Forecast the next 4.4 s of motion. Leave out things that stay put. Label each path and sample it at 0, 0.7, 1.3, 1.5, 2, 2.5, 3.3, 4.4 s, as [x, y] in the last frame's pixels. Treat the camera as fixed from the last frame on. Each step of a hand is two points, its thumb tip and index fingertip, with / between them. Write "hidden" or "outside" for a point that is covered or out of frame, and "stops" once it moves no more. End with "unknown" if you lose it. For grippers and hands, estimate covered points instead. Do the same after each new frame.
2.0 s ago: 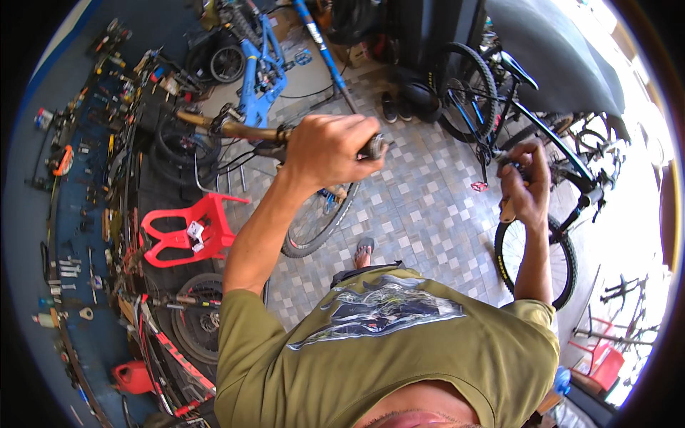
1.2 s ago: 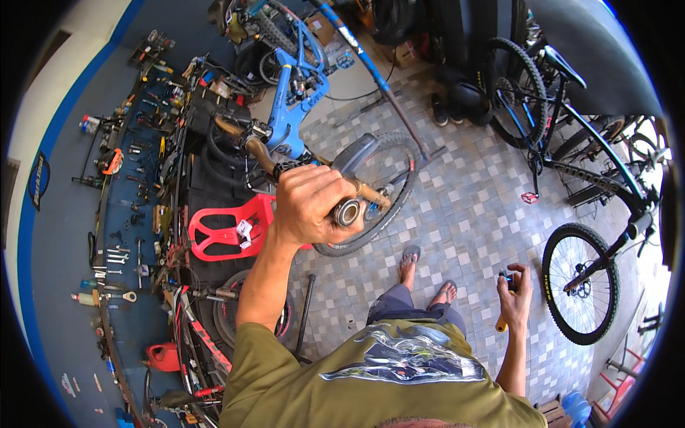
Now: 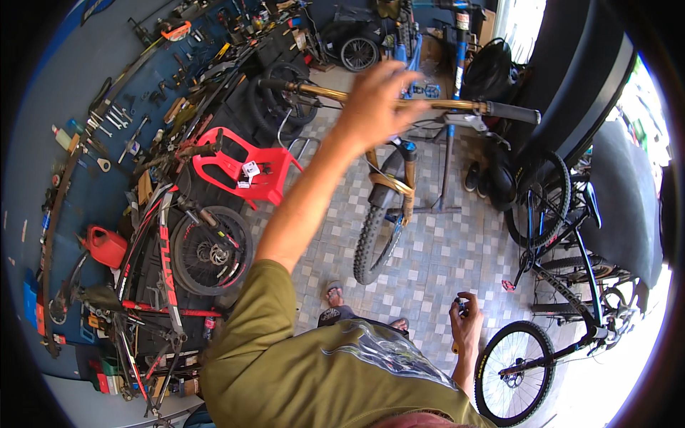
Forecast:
blue mountain bike with gold handlebar: [407, 70] [357, 83] [345, 56] [332, 43] [318, 39] [264, 56] stops
yellow-handled hand tool: [458, 336] [309, 228] [321, 149] [342, 155] [340, 130] [295, 80] [196, 123] hidden
left hand: [421, 107]/[415, 74] [286, 118]/[289, 84] [305, 91]/[314, 69] [318, 73]/[325, 63] [352, 63]/[357, 54] [296, 42]/[295, 31] [253, 108]/[245, 113] [275, 126]/[278, 130]
right hand: [454, 305]/[460, 296] [301, 227]/[307, 218] [311, 148]/[316, 145] [329, 139]/[333, 136] [334, 114]/[337, 114] [288, 80]/[288, 77] [198, 125]/[194, 126] [199, 118]/[189, 119]

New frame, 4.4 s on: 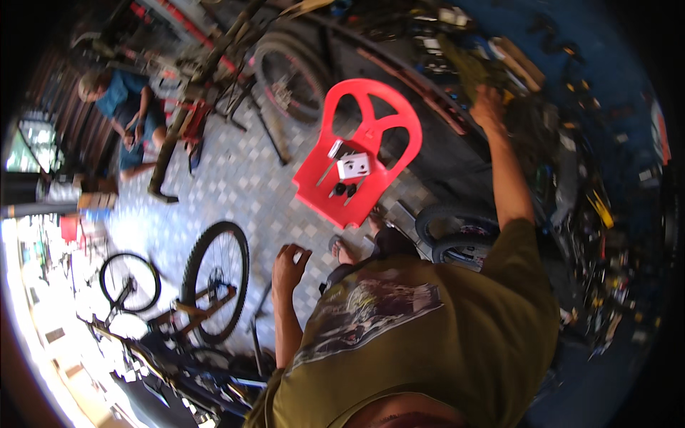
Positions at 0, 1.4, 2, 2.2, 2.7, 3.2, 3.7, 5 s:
olive green rag: [471, 66] [471, 66] [466, 65] [480, 68] [393, 112] [280, 360] [299, 365] [276, 358]
left hand: [311, 252]/[303, 251] [354, 314]/[354, 319] [307, 212]/[307, 214] [307, 194]/[305, 194] [297, 198]/[316, 185] [260, 352]/[241, 330] [274, 366]/[256, 348] [277, 358]/[266, 333]
right hand: [477, 108]/[481, 87] [442, 252]/[447, 241] [475, 70]/[483, 64] [492, 40]/[493, 42] [325, 100]/[315, 100] [275, 375]/[233, 346] [333, 401]/[278, 402] [293, 364]/[271, 350]

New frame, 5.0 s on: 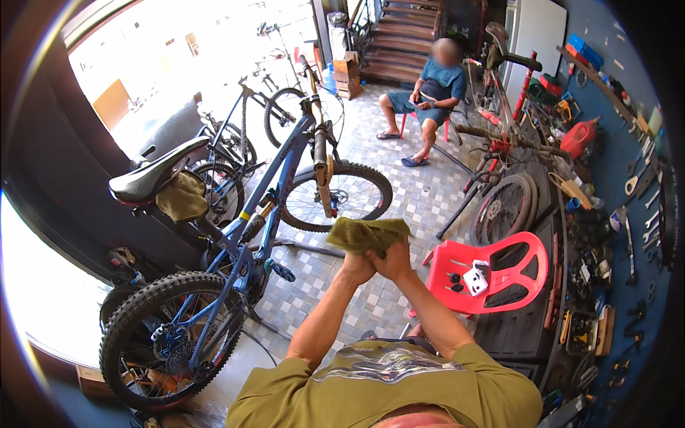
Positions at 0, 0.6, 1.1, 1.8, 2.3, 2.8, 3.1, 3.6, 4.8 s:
olive green rag: [366, 234] [394, 244] [398, 230] [400, 244] [422, 270] [507, 262] [530, 255] [589, 281] [584, 286]
left hand: [363, 237]/[382, 225] [392, 249]/[418, 242] [376, 220]/[393, 215] [395, 235]/[406, 232] [431, 251]/[436, 250] [511, 242]/[511, 245] [544, 243]/[547, 254] [505, 256]/[493, 280] [383, 256]/[389, 271]
right hand: [363, 252]/[369, 230] [435, 202]/[410, 210] [378, 254]/[382, 225] [370, 260]/[383, 212] [454, 271]/[450, 241] [530, 274]/[514, 248] [532, 261]/[550, 247] [599, 262]/[611, 265] [451, 302]/[456, 296]

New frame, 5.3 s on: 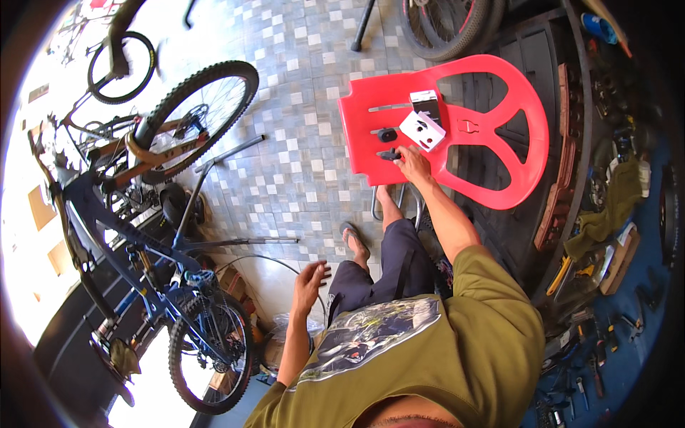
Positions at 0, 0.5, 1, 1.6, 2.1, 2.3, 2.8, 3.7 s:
black plastic bar-end cap: [390, 155] [301, 277] [257, 377] [243, 387] [239, 329] [267, 263] [293, 200] [221, 279]
black plastic bar-end cap: [387, 135] [387, 135] [387, 135] [387, 135] [387, 135] [387, 135] [391, 134] [282, 199]
left hand: [321, 265]/[325, 261] [307, 277]/[283, 262] [255, 365]/[254, 374] [241, 375]/[243, 380] [215, 321]/[227, 298] [236, 249]/[265, 235] [260, 190]/[297, 181] [199, 262]/[218, 240]
right hand: [394, 160]/[397, 152] [325, 263]/[314, 264] [273, 361]/[266, 383] [260, 375]/[252, 397] [270, 325]/[259, 329] [322, 242]/[323, 226] [393, 138]/[390, 121] [285, 208]/[275, 176]

